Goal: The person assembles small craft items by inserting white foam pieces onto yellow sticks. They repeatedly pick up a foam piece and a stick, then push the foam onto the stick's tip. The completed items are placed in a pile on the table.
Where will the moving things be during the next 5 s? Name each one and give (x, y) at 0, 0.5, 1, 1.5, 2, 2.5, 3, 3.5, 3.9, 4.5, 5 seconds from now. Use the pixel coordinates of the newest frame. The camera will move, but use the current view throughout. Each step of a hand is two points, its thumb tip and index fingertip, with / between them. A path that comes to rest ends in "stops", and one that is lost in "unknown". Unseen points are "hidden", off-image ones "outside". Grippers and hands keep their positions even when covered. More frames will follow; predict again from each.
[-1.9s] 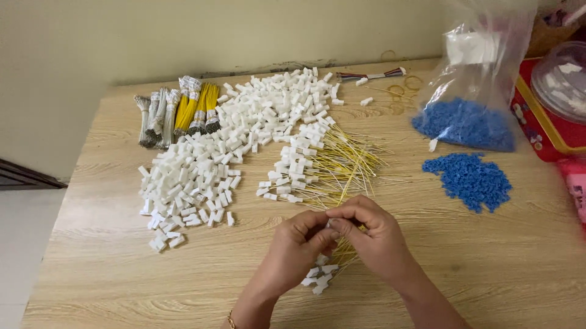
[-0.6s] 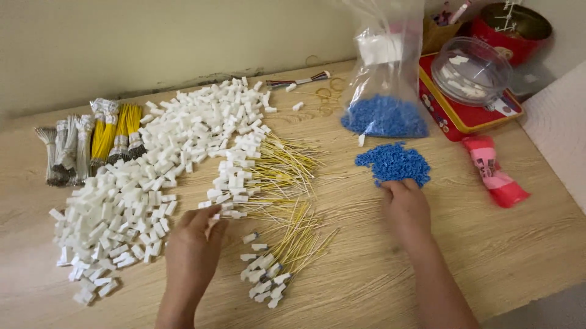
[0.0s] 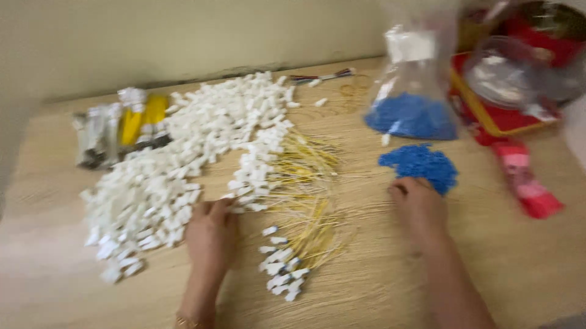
white connector with yellow wires: (233, 203) (215, 203) (293, 212) (295, 222) (295, 218) (294, 222) (273, 227) hidden hidden hidden hidden
white connector with yellow wires: hidden hidden hidden hidden hidden hidden hidden hidden (244, 189) (267, 216) (287, 214)
left hand: (231, 215)/(229, 201) (213, 209)/(208, 203) (283, 222)/(287, 207) (296, 233)/(296, 219) (295, 228)/(294, 214) (295, 231)/(294, 219) (249, 213)/(246, 205) (269, 196)/(268, 188) (243, 200)/(238, 188) (260, 226)/(266, 218) (283, 225)/(285, 216)
right hand: (392, 189)/(397, 186) (375, 194)/(377, 194) (301, 219)/(297, 211) (300, 225)/(296, 220) (304, 233)/(294, 213) (304, 243)/(295, 219) (394, 201)/(396, 192) (402, 191)/(403, 185) (398, 194)/(398, 186) (386, 199)/(383, 190) (360, 201)/(359, 201)

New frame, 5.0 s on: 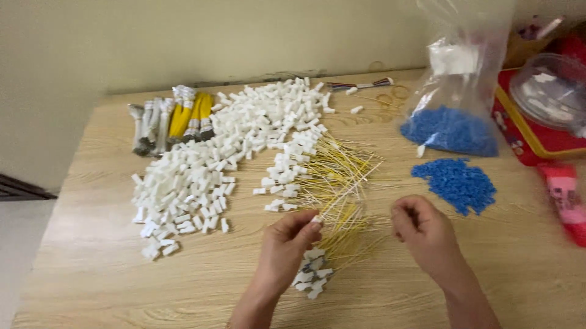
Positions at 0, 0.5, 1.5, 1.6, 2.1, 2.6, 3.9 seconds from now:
bunch of yellow wires with white and blue connectors: (331, 252) (331, 252) (331, 252) (331, 252) (337, 243) (335, 240) (307, 274)
white connector with yellow wires: (320, 215) (326, 215) (331, 226) (321, 234) hidden hidden hidden
left hand: (316, 224)/(318, 216) (324, 226)/(325, 216) (323, 232)/(324, 225) (315, 233)/(314, 226) (334, 253)/(311, 213) (321, 264)/(323, 240) (307, 280)/(307, 267)
right hand: (395, 211)/(394, 211) (344, 227)/(341, 221) (346, 235)/(338, 225) (367, 224)/(363, 211) (358, 254)/(348, 230) (355, 238)/(341, 219) (330, 208)/(339, 203)

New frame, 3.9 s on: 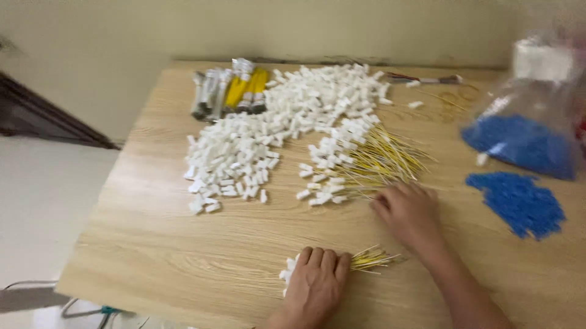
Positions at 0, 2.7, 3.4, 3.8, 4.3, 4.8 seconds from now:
bunch of yellow wires with white and blue connectors: (343, 265) (132, 210) (132, 210) (137, 194) (137, 203) (172, 214)
left hand: (341, 271)/(342, 259) (118, 267)/(110, 266) (100, 211)/(95, 211) (146, 203)/(138, 202) (163, 215)/(148, 217) (313, 199)/(311, 196)

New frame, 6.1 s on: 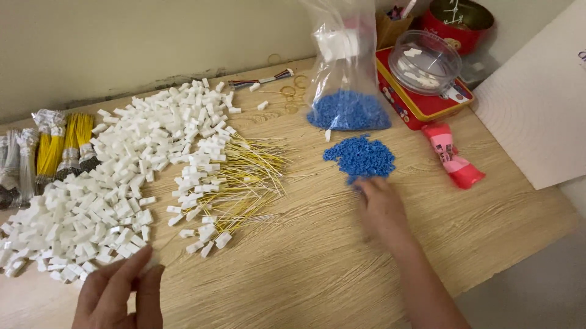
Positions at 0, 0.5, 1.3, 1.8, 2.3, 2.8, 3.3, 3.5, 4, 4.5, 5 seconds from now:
white connector with yellow wires: (156, 250) (212, 256) (246, 250) (254, 253) (252, 255) (257, 292) stops
white connector with yellow wires: hidden hidden hidden hidden hidden hidden (204, 230) (201, 229) (250, 250) (253, 251) (259, 258)
left hand: (157, 267)/(144, 251) (203, 269)/(207, 260) (252, 261)/(255, 252) (260, 266)/(260, 255) (255, 268)/(257, 254) (253, 293)/(240, 281) (208, 239)/(203, 230) (202, 238)/(198, 229) (246, 261)/(259, 253) (255, 265)/(262, 251) (255, 271)/(255, 260)
right hand: (365, 194)/(366, 177) (342, 211)/(343, 203) (268, 265)/(266, 254) (266, 256)/(262, 250) (264, 265)/(255, 252) (330, 214)/(338, 208) (324, 219)/(329, 217) (312, 231)/(312, 222) (259, 257)/(254, 251) (258, 257)/(251, 243) (282, 250)/(275, 240)

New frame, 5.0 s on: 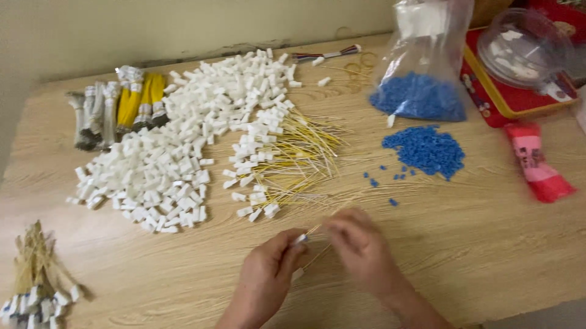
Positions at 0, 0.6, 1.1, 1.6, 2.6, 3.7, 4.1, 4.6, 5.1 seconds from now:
white connector with yellow wires: (307, 235) (294, 264) stops
white connector with yellow wires: hidden hidden (245, 182) (270, 208) (307, 224) (291, 249) stops
white connector with yellow wires: hidden hidden hidden hidden hidden (241, 200) (237, 202) (242, 214) (266, 218)
small blue clip: (305, 237) (297, 260) (297, 260) (297, 260) hidden hidden hidden hidden hidden
small blue clip: hidden hidden hidden (324, 221) hidden (290, 249) stops
small blue clip: hidden hidden hidden hidden hidden hidden hidden (307, 276) (314, 253)
left hand: (300, 247)/(301, 236) (242, 205)/(239, 195) (245, 186)/(240, 181) (259, 222)/(262, 218) (307, 238)/(307, 221) (233, 208)/(234, 194) (237, 204)/(232, 200) (241, 226)/(247, 220) (265, 231)/(269, 223)
right hand: (331, 232)/(325, 220) (361, 175)/(369, 173) (366, 189)/(364, 181) (331, 226)/(326, 215) (312, 231)/(305, 218) (383, 168)/(386, 167) (381, 186)/(383, 179) (357, 205)/(354, 198) (312, 286)/(316, 271)

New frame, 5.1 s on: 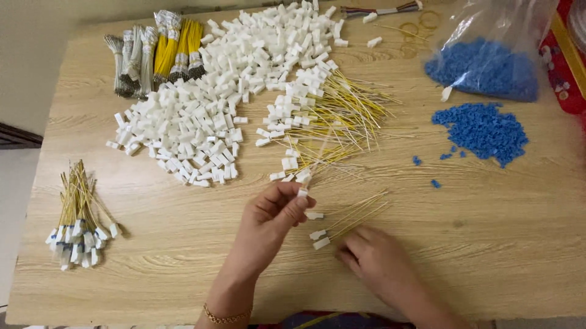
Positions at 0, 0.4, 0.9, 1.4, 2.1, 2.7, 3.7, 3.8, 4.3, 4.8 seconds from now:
white connector with yellow wires: (305, 186) (329, 201) (344, 202) (344, 202) (340, 223) (337, 227) (337, 227) (337, 227) (337, 227) hidden
white connector with yellow wires: hidden hidden hidden hidden hidden (299, 177) (336, 201) (334, 198) (338, 198) (344, 205)
small blue clip: (351, 229) (358, 213) (347, 205) (344, 203) (340, 214) (337, 224) hidden hidden hidden hidden
left hand: (302, 200)/(307, 192) (327, 213)/(330, 207) (343, 215)/(346, 207) (342, 215)/(346, 204) (330, 234)/(329, 216) (308, 193)/(299, 178) (335, 214)/(336, 202) (334, 210)/(334, 201) (342, 210)/(339, 199) (348, 219)/(346, 205)
right hand: (340, 259)/(345, 245) (361, 221)/(355, 212) (352, 208)/(350, 201) (351, 215)/(345, 202) (424, 170)/(433, 164) (428, 164)/(436, 161) (440, 175)/(443, 173) (437, 172)/(440, 170) (362, 211)/(358, 203) (352, 211)/(346, 201)

